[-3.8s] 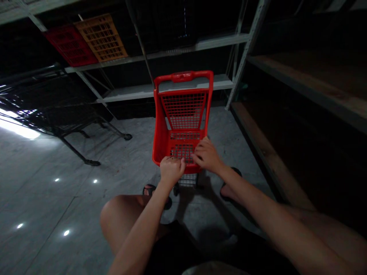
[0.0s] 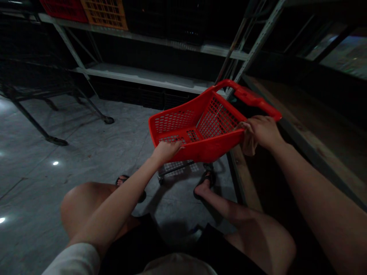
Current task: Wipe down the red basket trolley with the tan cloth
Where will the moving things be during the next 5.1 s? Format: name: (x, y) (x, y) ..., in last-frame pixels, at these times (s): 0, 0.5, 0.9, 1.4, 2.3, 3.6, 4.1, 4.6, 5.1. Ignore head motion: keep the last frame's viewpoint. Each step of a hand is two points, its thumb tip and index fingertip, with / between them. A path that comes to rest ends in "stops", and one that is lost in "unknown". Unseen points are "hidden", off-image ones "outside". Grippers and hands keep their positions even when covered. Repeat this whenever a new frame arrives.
red basket trolley: (201, 128) (200, 125) (201, 130) (198, 131) (188, 129) (183, 136) (182, 130) (185, 126) (185, 121)
tan cloth: (249, 141) (207, 158) (225, 160) (234, 168) (213, 137) (196, 159) (239, 146) (201, 147) (220, 131)
left hand: (180, 148)/(177, 146) (186, 139)/(183, 134) (192, 135)/(188, 136) (189, 134)/(186, 139) (196, 134)/(195, 136) (151, 128)/(148, 145) (150, 112)/(154, 125) (160, 116)/(154, 125) (162, 104)/(158, 112)
right hand: (242, 124)/(242, 126) (200, 133)/(199, 135) (232, 136)/(231, 138) (231, 138)/(231, 140) (223, 133)/(209, 134) (188, 128)/(184, 128) (205, 121)/(196, 118) (209, 124)/(201, 119) (230, 114)/(222, 115)

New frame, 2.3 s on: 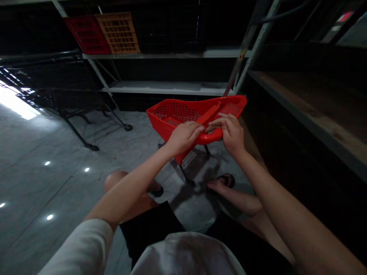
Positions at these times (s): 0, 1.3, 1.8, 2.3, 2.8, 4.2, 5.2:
red basket trolley: (192, 122) (188, 127) (187, 123) (190, 120) (190, 117) (172, 120) (173, 122)
tan cloth: (213, 126) (200, 146) (237, 132) (204, 136) (222, 123) (189, 148) (193, 137)
left hand: (198, 125)/(200, 128) (163, 122)/(162, 136) (161, 112)/(166, 122) (169, 114)/(165, 122) (171, 105)/(168, 113) (181, 124)/(179, 132) (175, 133)/(174, 140)
right hand: (220, 121)/(210, 125) (192, 121)/(189, 122) (205, 114)/(198, 113) (209, 116)/(203, 113) (228, 107)/(222, 109) (199, 121)/(198, 122) (202, 100)/(196, 114)

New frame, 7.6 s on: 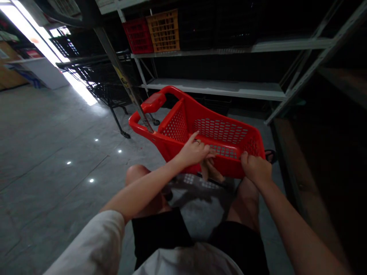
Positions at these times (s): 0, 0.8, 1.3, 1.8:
red basket trolley: (200, 139) (187, 138) (191, 137) (196, 133)
tan cloth: (210, 170) (155, 147) (156, 146) (166, 142)
left hand: (213, 154)/(204, 150) (159, 156)/(152, 144) (164, 151)/(161, 139) (177, 145)/(177, 140)
right hand: (245, 154)/(247, 163) (213, 155)/(218, 164) (215, 153)/(219, 161) (217, 151)/(220, 158)

